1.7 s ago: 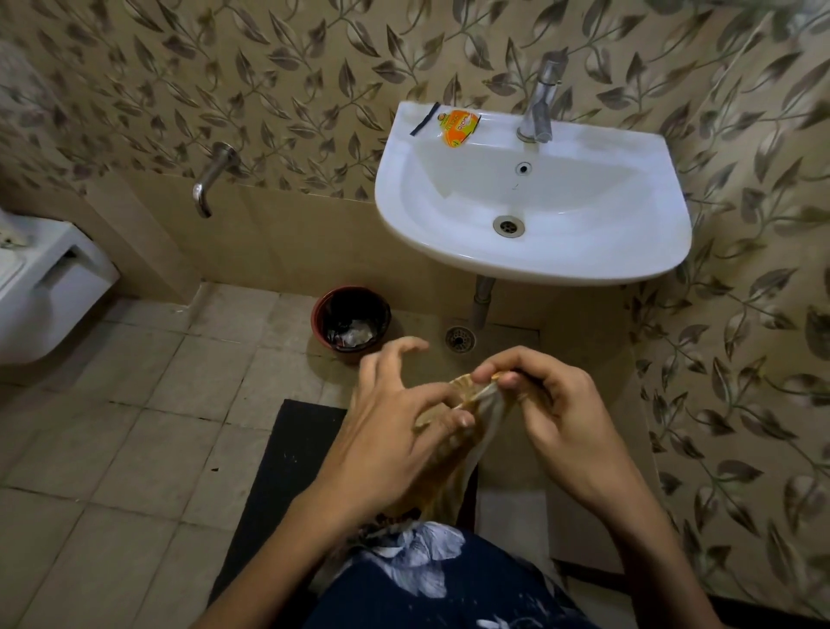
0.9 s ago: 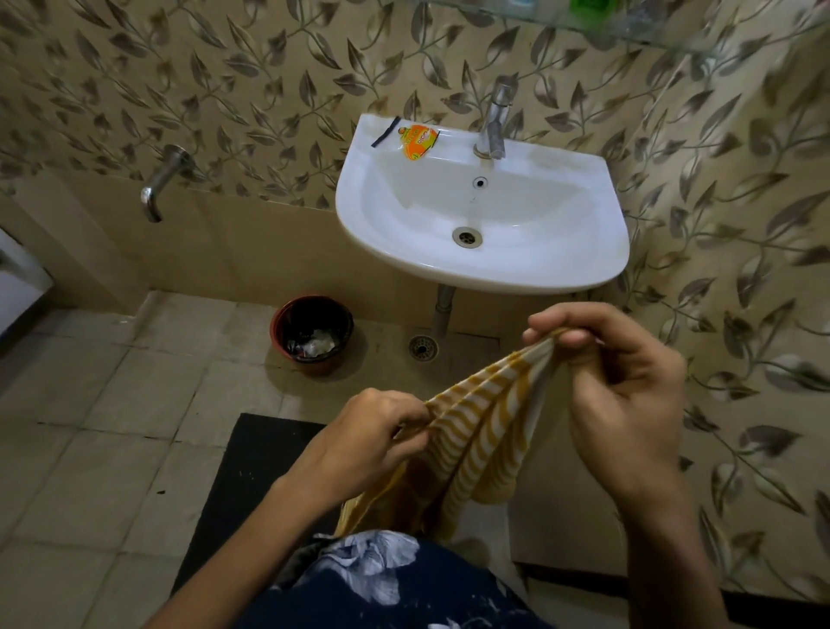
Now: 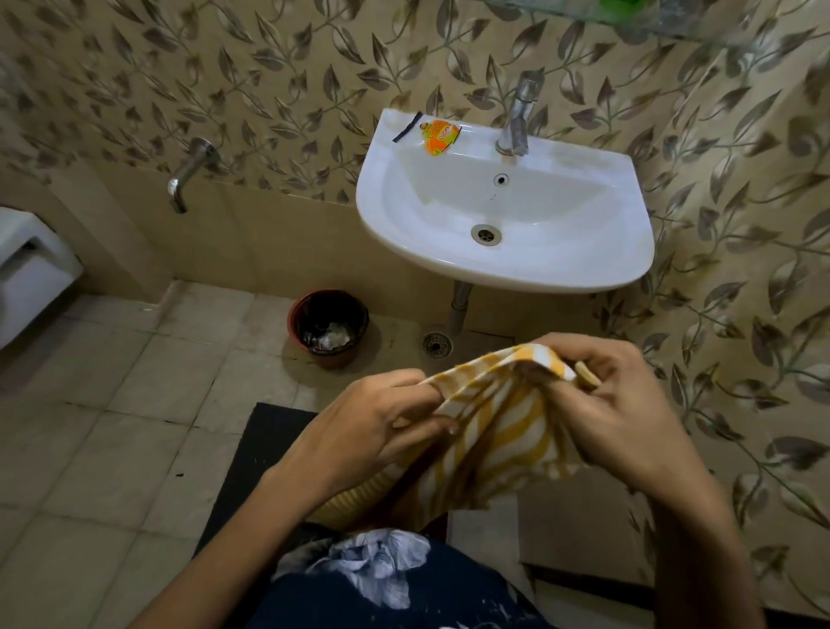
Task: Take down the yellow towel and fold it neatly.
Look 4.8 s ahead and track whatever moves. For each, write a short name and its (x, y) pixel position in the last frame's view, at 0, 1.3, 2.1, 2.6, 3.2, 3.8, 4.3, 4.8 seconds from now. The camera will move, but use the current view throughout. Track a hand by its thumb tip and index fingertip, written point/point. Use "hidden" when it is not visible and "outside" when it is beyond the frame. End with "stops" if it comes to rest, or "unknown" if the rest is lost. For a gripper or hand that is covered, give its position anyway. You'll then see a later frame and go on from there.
yellow and white striped towel: (473, 441) (464, 481) (533, 453) (512, 451) (467, 478) (478, 430) (446, 478) (454, 449)
left hand: (458, 416)/(436, 420) (485, 379)/(477, 378) (445, 413)/(440, 412) (470, 377)/(451, 405) (470, 442)/(415, 436) (415, 364)/(385, 396) (479, 424)/(446, 411) (399, 397)/(373, 405)
right hand: (523, 362)/(498, 377) (473, 401)/(470, 398) (606, 359)/(583, 389) (598, 429)/(600, 370) (489, 380)/(494, 403) (542, 371)/(541, 377) (445, 413)/(449, 400) (499, 388)/(503, 389)

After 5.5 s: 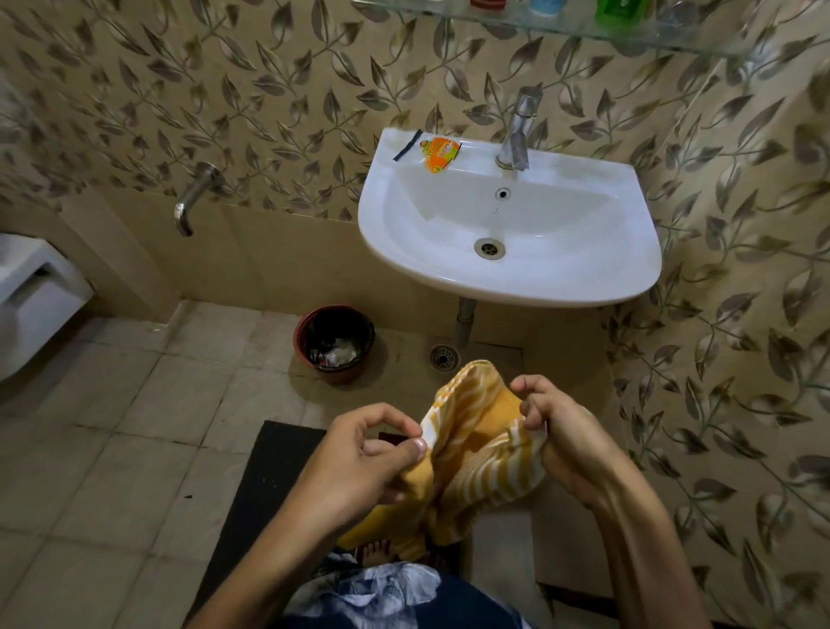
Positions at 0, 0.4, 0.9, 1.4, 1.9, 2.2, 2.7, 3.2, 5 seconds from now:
yellow and white striped towel: (464, 460) (414, 442) (379, 410) (378, 426) (418, 501) (431, 482) (498, 446) (452, 377) (478, 388)
left hand: (427, 441)/(425, 436) (446, 456)/(450, 430) (424, 424)/(430, 424) (444, 460)/(432, 442) (440, 448)/(451, 443) (400, 472)/(410, 456) (360, 415)/(361, 414) (290, 306)/(296, 299) (378, 489)/(468, 465)
right hand: (521, 420)/(505, 395) (440, 424)/(457, 399) (430, 440)/(420, 414) (442, 476)/(435, 446) (457, 452)/(446, 445) (490, 422)/(470, 445) (654, 356)/(630, 364) (670, 335)/(667, 327) (576, 298)/(560, 312)

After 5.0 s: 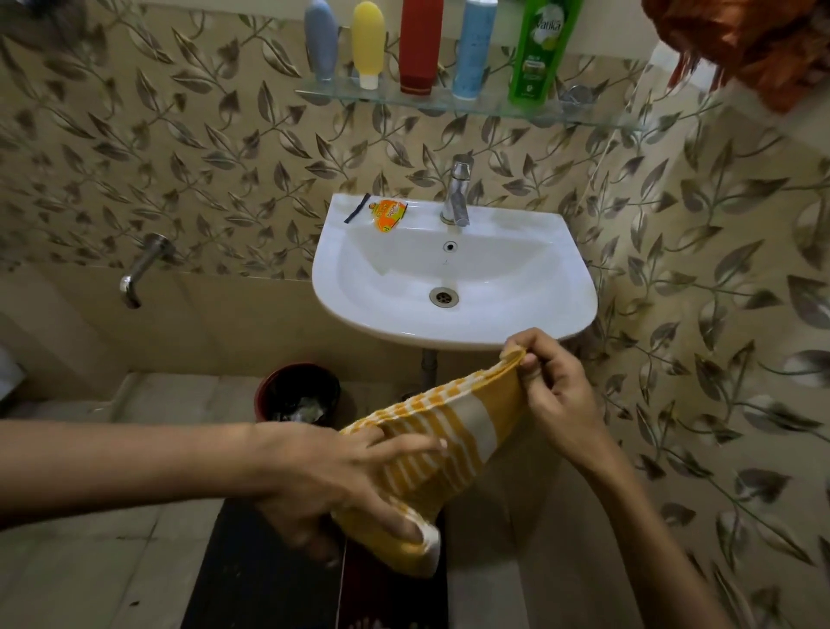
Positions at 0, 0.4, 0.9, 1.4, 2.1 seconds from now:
yellow and white striped towel: (434, 447) (423, 480) (405, 506) (422, 409) (456, 392)
left hand: (342, 570)/(432, 529) (388, 494)/(448, 407) (380, 497)/(456, 426) (367, 342)/(398, 316) (365, 290)/(399, 264)
right hand: (515, 349)/(502, 364) (483, 391)/(483, 380) (429, 468)/(432, 416) (506, 363)/(490, 358) (550, 313)/(548, 317)

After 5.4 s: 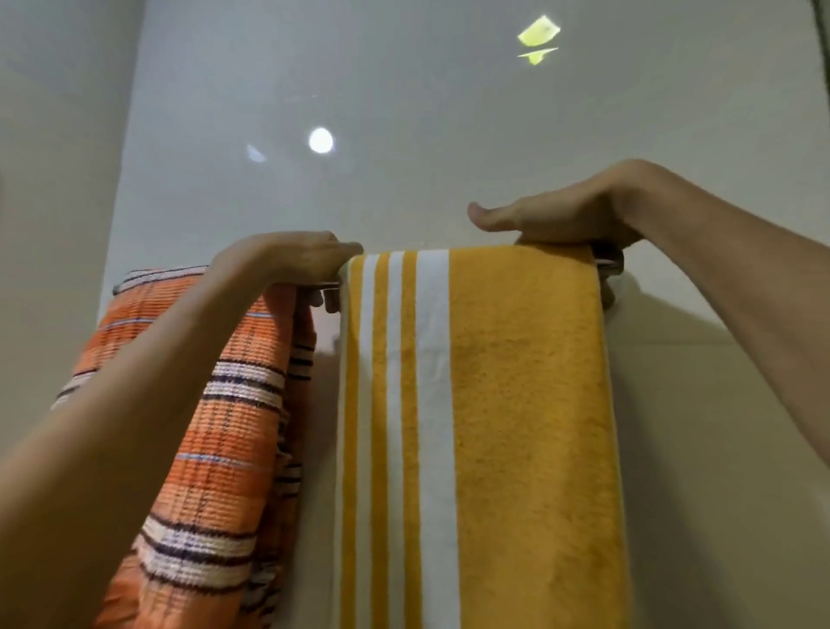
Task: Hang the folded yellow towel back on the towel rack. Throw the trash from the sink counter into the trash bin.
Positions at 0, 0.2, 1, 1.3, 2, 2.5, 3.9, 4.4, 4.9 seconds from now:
yellow and white striped towel: (477, 434) (488, 444) (459, 431) (519, 446) (470, 495) (442, 474) hidden (360, 475) hidden
left hand: (365, 258)/(350, 290) (358, 201)/(358, 221) (349, 200)/(356, 246) (394, 209)/(368, 235) (356, 319)/(363, 348) (326, 232)/(310, 254) unknown

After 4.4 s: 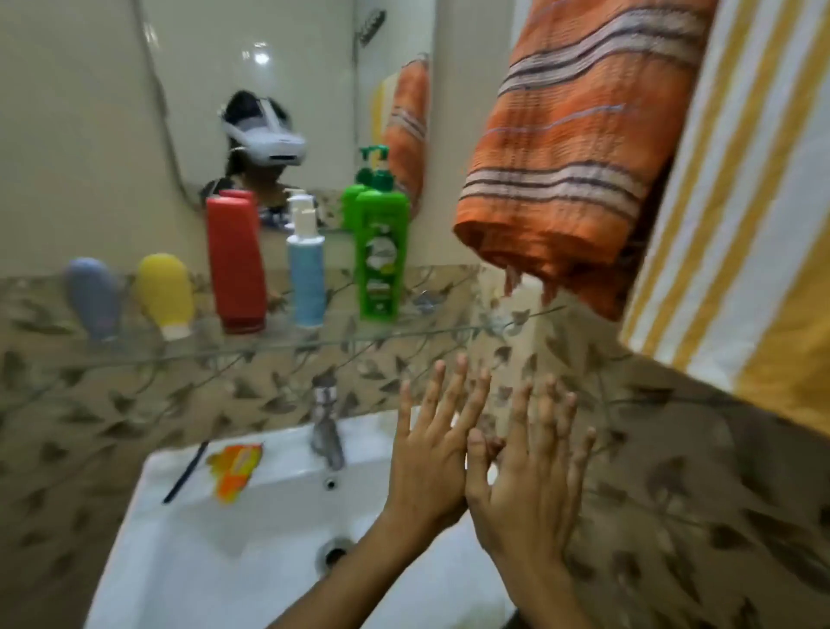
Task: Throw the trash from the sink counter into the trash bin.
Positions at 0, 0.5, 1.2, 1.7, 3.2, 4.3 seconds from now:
orange and clear plastic wrapper: (220, 471) (220, 471) (221, 464) (215, 512) outside outside

